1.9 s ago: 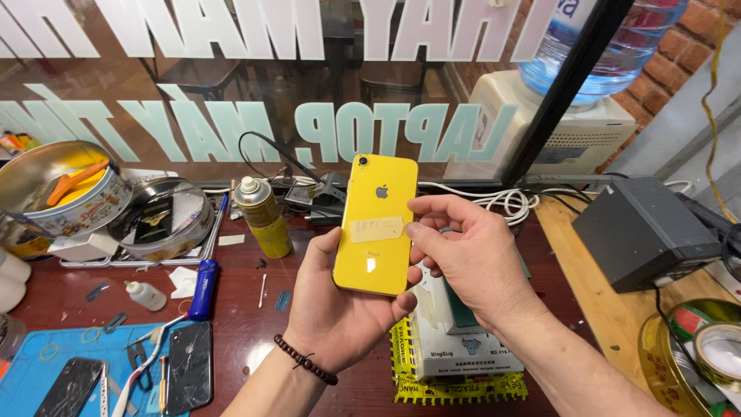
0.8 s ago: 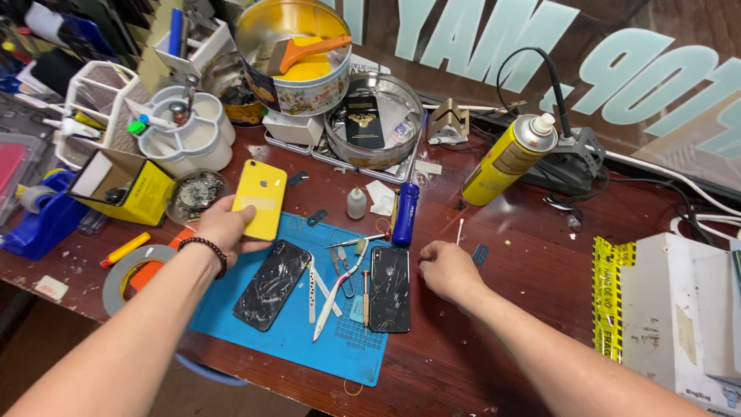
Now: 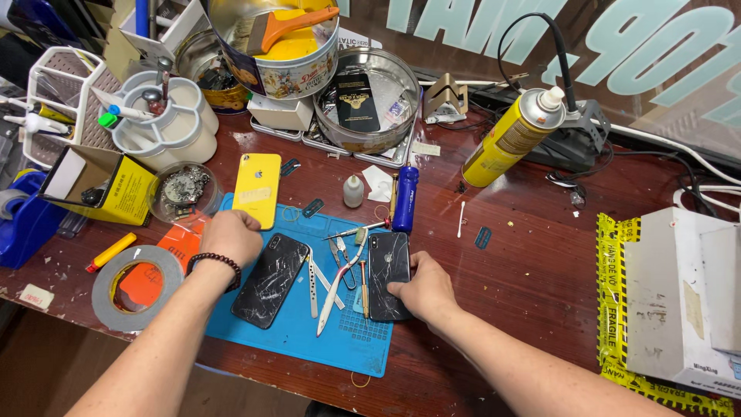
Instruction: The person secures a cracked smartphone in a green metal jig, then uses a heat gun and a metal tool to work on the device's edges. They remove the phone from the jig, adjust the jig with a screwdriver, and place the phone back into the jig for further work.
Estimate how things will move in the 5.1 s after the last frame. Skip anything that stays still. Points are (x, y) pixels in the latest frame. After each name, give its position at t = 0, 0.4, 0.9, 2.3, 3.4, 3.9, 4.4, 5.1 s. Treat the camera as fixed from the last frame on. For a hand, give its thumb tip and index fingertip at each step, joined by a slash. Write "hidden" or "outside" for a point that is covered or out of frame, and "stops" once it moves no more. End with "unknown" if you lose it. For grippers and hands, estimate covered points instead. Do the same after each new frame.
cracked black iPhone: (270, 280) (282, 277) (344, 254) outside outside outside outside outside
left hand: (255, 233)/(258, 231) (296, 285)/(260, 255) (312, 233)/(316, 228) outside/(700, 247) outside/(707, 283) (723, 260)/(698, 283) (730, 255)/(705, 286) outside/(715, 279)
right hand: (391, 287)/(405, 268) (409, 278)/(413, 265) (407, 265)/(399, 259) outside outside outside outside outside

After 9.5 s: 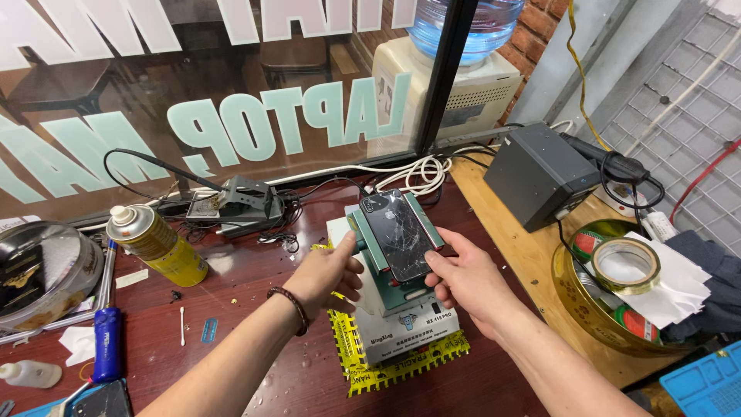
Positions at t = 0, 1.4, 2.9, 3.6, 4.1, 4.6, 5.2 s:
left hand: (351, 238)/(352, 272) (355, 246)/(355, 254) stops
right hand: (428, 257)/(427, 233) (444, 220)/(441, 228) (550, 290)/(564, 279) (522, 256)/(537, 247) (431, 213)/(427, 211) (439, 211)/(439, 200) (569, 165)/(577, 186)

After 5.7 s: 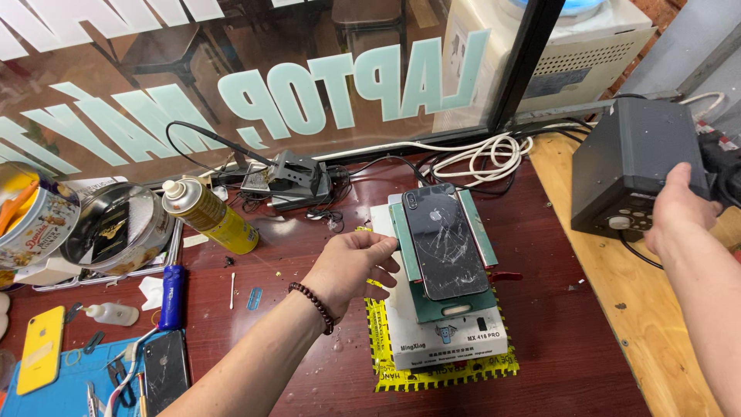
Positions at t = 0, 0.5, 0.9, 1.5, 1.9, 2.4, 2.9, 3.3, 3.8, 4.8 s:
cracked black iPhone: (445, 241) (445, 241) (445, 241) (445, 241) (448, 236) (447, 235) (446, 234) (444, 233) (448, 229) (453, 227)
left hand: (393, 242)/(395, 252) (394, 237)/(392, 254) (400, 229)/(399, 253) (399, 227)/(396, 241) (406, 232)/(406, 245) (422, 241)/(415, 244) (414, 244)/(394, 234) (401, 249)/(389, 227) (392, 287)/(391, 281) (389, 301)/(398, 287)
right hand: (686, 153)/(724, 197) (597, 213)/(604, 204) (493, 213)/(475, 226) (493, 227)/(486, 225) (493, 246)/(478, 256) (487, 245)/(475, 254) (476, 245)/(500, 225) (444, 245)/(448, 223) (461, 217)/(479, 185) (490, 299)/(483, 287)

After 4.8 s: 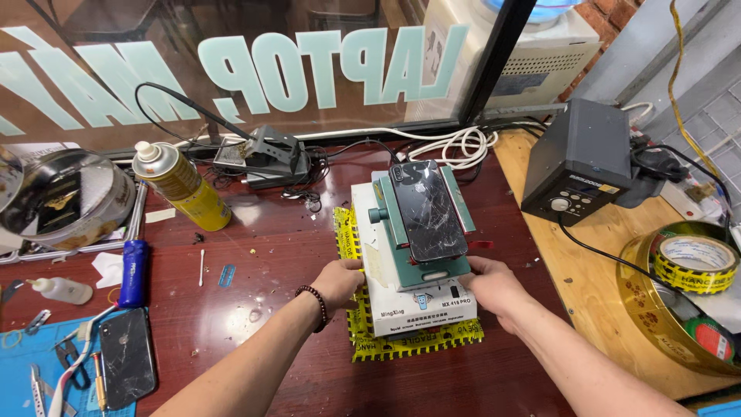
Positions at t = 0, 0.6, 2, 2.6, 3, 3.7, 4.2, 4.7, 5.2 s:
white cardboard box with yellow tape base: (415, 292) (397, 256) stops
left hand: (364, 280)/(372, 268) (323, 304)/(328, 296) (47, 363)/(53, 368) outside outside outside outside outside outside
right hand: (458, 276)/(451, 267) (462, 270)/(472, 272) (46, 368)/(56, 369) outside outside outside outside outside outside

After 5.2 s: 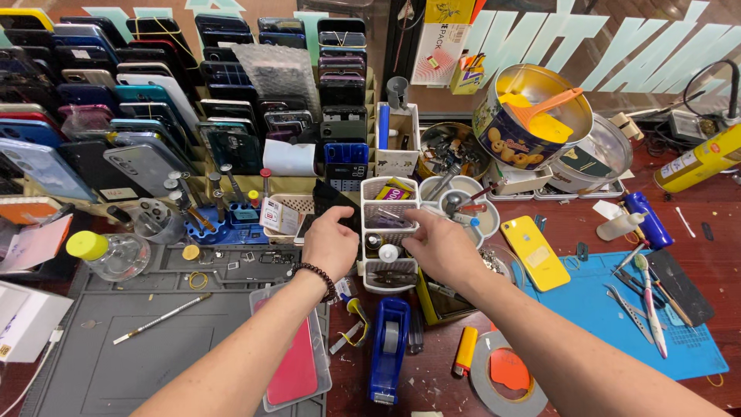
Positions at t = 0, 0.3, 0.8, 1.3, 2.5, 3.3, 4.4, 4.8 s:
slim metal blade tool: (162, 319) (162, 319) (162, 319) (162, 319) (504, 263) outside outside outside
left hand: (351, 235)/(350, 211) (375, 224)/(374, 200) (374, 225)/(373, 221) (249, 267)/(246, 264) (467, 243)/(464, 239) outside outside outside
right hand: (409, 243)/(407, 218) (404, 226)/(403, 218) (406, 248)/(415, 244) (405, 231)/(407, 221) (529, 291)/(520, 290) outside outside outside

